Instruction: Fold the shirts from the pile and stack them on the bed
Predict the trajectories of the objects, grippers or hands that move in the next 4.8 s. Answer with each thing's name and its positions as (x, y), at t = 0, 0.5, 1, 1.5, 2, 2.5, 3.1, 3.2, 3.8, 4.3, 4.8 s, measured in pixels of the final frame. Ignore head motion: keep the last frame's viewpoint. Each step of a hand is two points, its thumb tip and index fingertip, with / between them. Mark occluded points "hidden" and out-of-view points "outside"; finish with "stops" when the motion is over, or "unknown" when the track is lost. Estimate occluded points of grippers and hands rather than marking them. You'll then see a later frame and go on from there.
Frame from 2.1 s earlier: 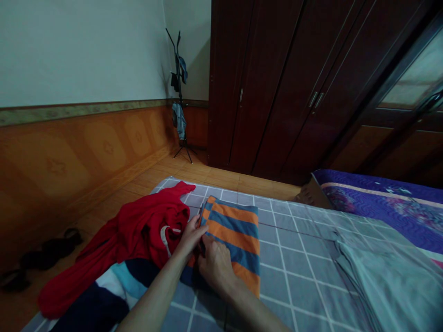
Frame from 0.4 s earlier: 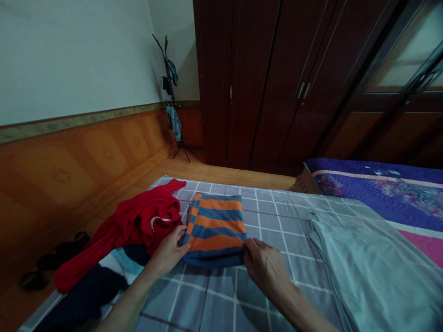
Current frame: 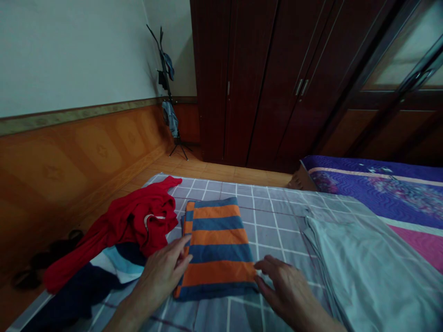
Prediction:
left hand: (188, 257)/(194, 240) (235, 282)/(242, 255) (237, 283)/(243, 252) (217, 249)/(228, 255) (257, 237)/(256, 216) (216, 204)/(211, 193) (192, 230)/(192, 226) (188, 244)/(185, 249) (179, 281)/(171, 293) (178, 268)/(178, 275) (203, 241)/(202, 221)
right hand: (259, 275)/(252, 271) (218, 231)/(220, 215) (221, 234)/(224, 216) (223, 258)/(220, 239) (212, 307)/(202, 268) (214, 308)/(202, 269) (214, 297)/(208, 284) (215, 295)/(210, 288) (218, 291)/(212, 296) (215, 287)/(205, 278) outside/(197, 281)

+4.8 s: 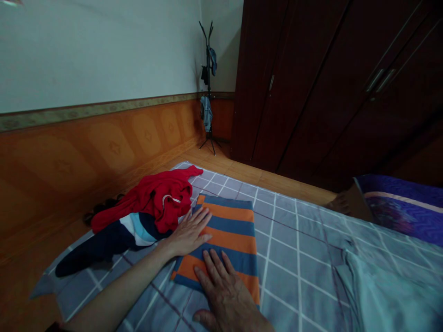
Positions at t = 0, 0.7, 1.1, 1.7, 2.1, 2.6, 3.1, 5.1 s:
orange and blue striped shirt: (221, 241) (221, 241) (221, 241) (221, 241) (221, 241) (221, 241) (221, 241) outside
left hand: (209, 235)/(213, 215) (240, 219)/(240, 201) (236, 222)/(238, 204) (205, 236)/(212, 218) (213, 252)/(223, 230) (203, 252)/(207, 227) (210, 308)/(223, 265) (283, 245)/(275, 223)
right hand: (196, 324)/(195, 269) (198, 325)/(196, 268) (197, 317)/(196, 268) (198, 324)/(196, 270) (228, 264)/(229, 238) (235, 252)/(246, 232) (241, 248)/(256, 233) outside

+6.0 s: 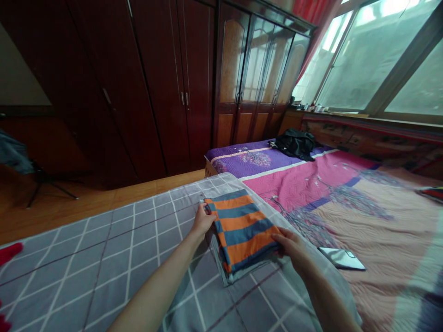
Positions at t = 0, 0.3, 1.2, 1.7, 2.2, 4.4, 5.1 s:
right hand: (270, 234)/(266, 233) (270, 240)/(266, 237) (261, 228)/(258, 228) (265, 215)/(269, 210) (227, 202)/(234, 190) unknown

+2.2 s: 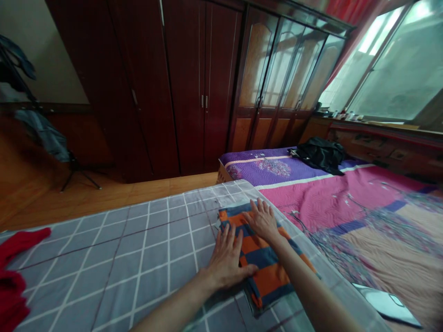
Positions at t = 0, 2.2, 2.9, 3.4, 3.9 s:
red T-shirt with printed graphic: (8, 300) (8, 300) outside stops

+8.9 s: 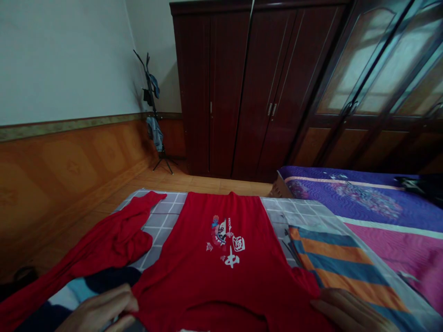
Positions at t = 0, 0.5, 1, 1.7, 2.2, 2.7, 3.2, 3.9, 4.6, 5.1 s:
red T-shirt with printed graphic: hidden hidden (218, 266) (219, 243) (216, 242) (218, 244) (217, 250) (220, 261) stops

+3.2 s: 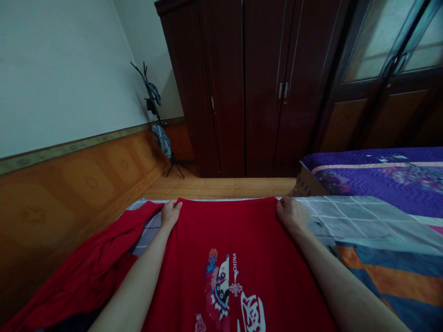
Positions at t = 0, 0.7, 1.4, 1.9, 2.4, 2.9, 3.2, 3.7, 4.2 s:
red T-shirt with printed graphic: (227, 277) (232, 295) (232, 297) (231, 297) (231, 290) (233, 289) (231, 290) (230, 288) (230, 286)
left hand: (181, 202)/(181, 203) (182, 202)/(180, 204) (181, 203)/(179, 199) (184, 206)/(186, 206) (184, 199)/(185, 200) (230, 229)/(229, 213) (192, 220)/(190, 208) (172, 238)/(174, 225) (193, 217)/(186, 209)

